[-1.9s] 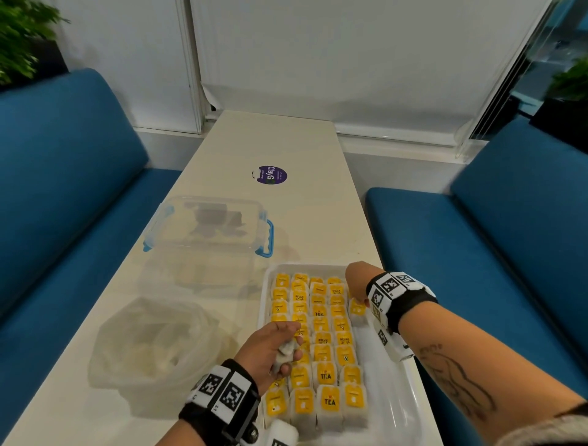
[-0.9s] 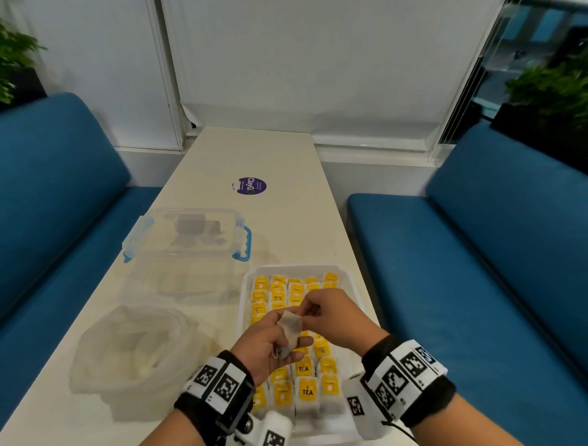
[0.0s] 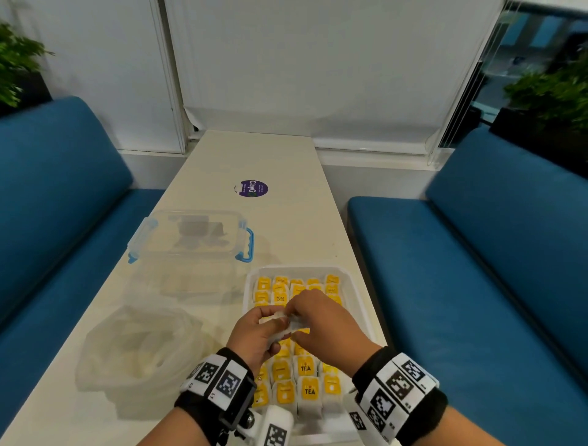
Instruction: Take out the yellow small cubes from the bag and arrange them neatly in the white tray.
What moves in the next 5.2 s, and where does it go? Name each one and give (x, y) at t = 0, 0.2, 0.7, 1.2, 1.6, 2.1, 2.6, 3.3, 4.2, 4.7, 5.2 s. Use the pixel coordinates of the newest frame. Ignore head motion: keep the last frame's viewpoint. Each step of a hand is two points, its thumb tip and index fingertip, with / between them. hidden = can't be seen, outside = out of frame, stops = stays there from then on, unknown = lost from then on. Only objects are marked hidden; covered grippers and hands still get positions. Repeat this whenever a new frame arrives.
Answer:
yellow-label tea bag cube: (292, 324) (296, 310) (296, 316) (325, 301) (350, 335) (339, 314) (334, 311) stops
yellow-label tea bag cube: (280, 336) (279, 334) (272, 339) (265, 344) (265, 344) (263, 345) (265, 335) (302, 327) (322, 321) (349, 348) (340, 326)
left hand: (287, 317)/(287, 310) (289, 304)/(289, 303) (293, 320)/(288, 316) (273, 328)/(276, 321) (271, 328)/(276, 322) (271, 328)/(275, 322) (249, 296)/(278, 315) (300, 321)/(303, 321) (243, 340)/(251, 313) (240, 356)/(251, 327) (241, 356)/(251, 330)
right hand: (292, 325)/(282, 311) (299, 306)/(295, 310) (291, 312)/(291, 310) (323, 292)/(325, 293) (349, 316)/(350, 319) (340, 309)/(336, 294) (312, 294)/(307, 286) (298, 324)/(296, 321) (323, 307)/(316, 303) (347, 331)/(342, 327) (336, 299)/(334, 297)

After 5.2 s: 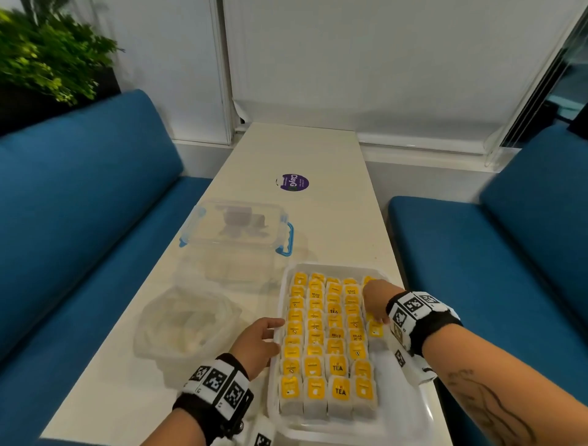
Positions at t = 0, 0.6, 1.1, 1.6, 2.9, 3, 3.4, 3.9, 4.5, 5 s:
translucent plastic bag: (187, 331) (187, 331) (173, 316) (175, 320) (184, 333) stops
yellow-label tea bag cube: hidden hidden hidden hidden (290, 269) (301, 275) (329, 306) (344, 299) (391, 341) (378, 346)
yellow-label tea bag cube: hidden hidden hidden hidden (292, 289) (300, 299) (320, 315) (318, 314) (304, 326) (298, 333)
left hand: (276, 347)/(286, 323) (184, 300)/(167, 273) (146, 285)/(172, 265) (131, 287)/(161, 264) (293, 263)/(313, 267) (300, 269)/(320, 277) (330, 285)/(344, 292) (329, 285)/(340, 289) (304, 333)/(318, 311) (302, 336)/(314, 329)
right hand: (373, 302)/(371, 300) (233, 288)/(221, 286) (202, 337)/(211, 326) (214, 339)/(221, 329) (288, 283)/(289, 283) (311, 287)/(305, 281) (335, 313)/(326, 309) (345, 290)/(346, 290) (390, 326)/(385, 330) (382, 332)/(377, 326)

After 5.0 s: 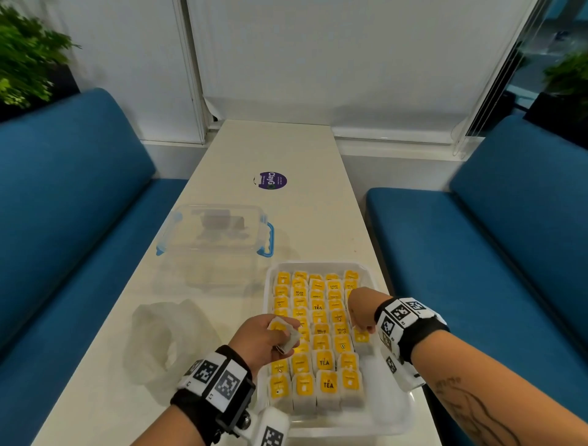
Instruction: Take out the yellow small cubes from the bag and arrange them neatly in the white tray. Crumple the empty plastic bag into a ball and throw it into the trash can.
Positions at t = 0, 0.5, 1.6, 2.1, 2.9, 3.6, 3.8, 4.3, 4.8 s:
translucent plastic bag: (169, 348) (169, 348) (169, 348) (169, 348) (163, 354) (247, 234) (374, 239) (557, 347) (468, 402)
yellow-label tea bag cube: (284, 334) (299, 323) (374, 370) (366, 352) (366, 352) hidden hidden hidden hidden
left hand: (288, 336)/(299, 328) (312, 334)/(306, 320) (270, 356)/(265, 309) (282, 348)/(275, 312) (139, 341)/(117, 322) (235, 242)/(243, 241) (343, 252)/(353, 247) (567, 362)/(577, 359) (490, 400)/(486, 385)
right hand: (365, 324)/(360, 318) (299, 318)/(299, 307) (371, 346)/(367, 336) (342, 323)/(345, 313) (135, 355)/(173, 305) (223, 271)/(228, 224) (338, 263)/(332, 246) (546, 362)/outside (462, 395)/(470, 385)

